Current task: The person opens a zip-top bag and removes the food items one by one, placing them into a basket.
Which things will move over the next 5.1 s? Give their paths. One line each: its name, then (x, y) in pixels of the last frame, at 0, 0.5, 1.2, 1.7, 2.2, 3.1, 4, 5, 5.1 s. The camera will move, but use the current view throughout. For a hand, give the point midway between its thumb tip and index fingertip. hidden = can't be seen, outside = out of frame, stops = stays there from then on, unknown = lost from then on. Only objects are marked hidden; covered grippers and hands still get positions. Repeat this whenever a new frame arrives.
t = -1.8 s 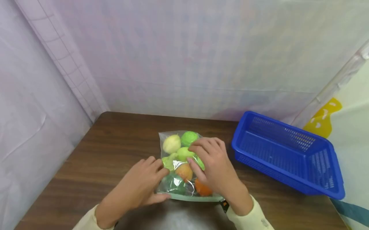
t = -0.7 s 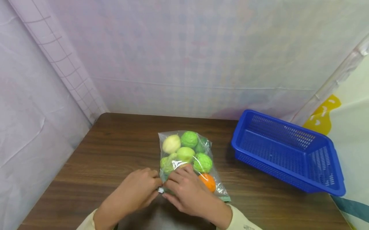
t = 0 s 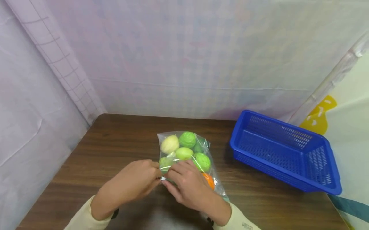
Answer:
clear zip-top bag: (187, 161) (186, 153) (183, 150) (181, 150) (182, 150) (183, 149) (183, 146) (183, 142) (183, 142)
orange: (208, 181) hidden hidden hidden (186, 165) (200, 159) (203, 149) (201, 141) (201, 141)
dark green avocado: hidden hidden hidden (173, 160) (176, 157) (178, 152) (180, 146) (176, 140) (176, 140)
left hand: (158, 181) (161, 166) (168, 159) (166, 155) (165, 148) (159, 141) (154, 139) (146, 136) (146, 136)
right hand: (163, 179) (168, 162) (173, 156) (176, 155) (183, 153) (193, 148) (206, 143) (223, 137) (224, 137)

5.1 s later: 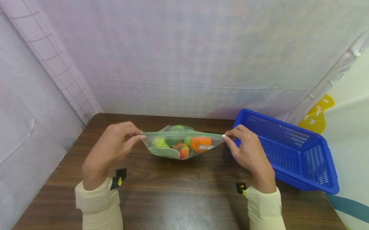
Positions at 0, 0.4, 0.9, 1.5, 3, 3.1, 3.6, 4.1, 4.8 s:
clear zip-top bag: (181, 143) (181, 144) (182, 147) (183, 148) (188, 151) stops
orange: (201, 144) (201, 146) (199, 152) (201, 154) hidden hidden (192, 166) (190, 166) (189, 174)
left hand: (144, 138) (146, 141) (169, 153) (171, 156) (186, 151) (187, 153) (188, 153) (186, 151) (185, 149)
right hand: (223, 137) (221, 139) (217, 142) (218, 144) (184, 162) (185, 162) (189, 164) (187, 165) (183, 173)

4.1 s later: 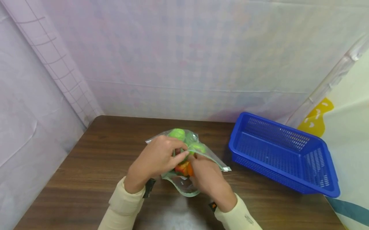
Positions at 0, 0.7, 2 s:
orange: (191, 169) (190, 176) (231, 145)
right hand: (188, 167) (183, 175) (223, 149)

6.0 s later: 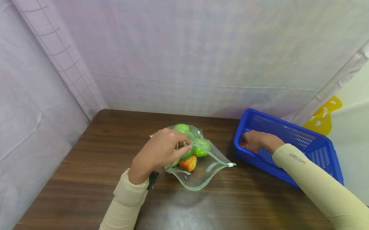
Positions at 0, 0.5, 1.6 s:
right hand: (243, 147) (240, 144) (232, 117)

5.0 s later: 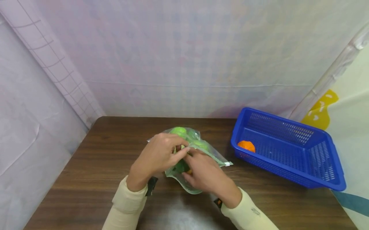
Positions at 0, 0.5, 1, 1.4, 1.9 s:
dark green avocado: (182, 167) (184, 169) (187, 175) (194, 176) (206, 146)
right hand: (180, 164) (180, 167) (182, 175) (188, 177) (200, 150)

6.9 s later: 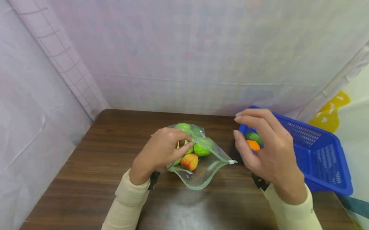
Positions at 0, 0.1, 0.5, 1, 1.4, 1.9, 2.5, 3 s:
clear zip-top bag: hidden (194, 155) (193, 149) stops

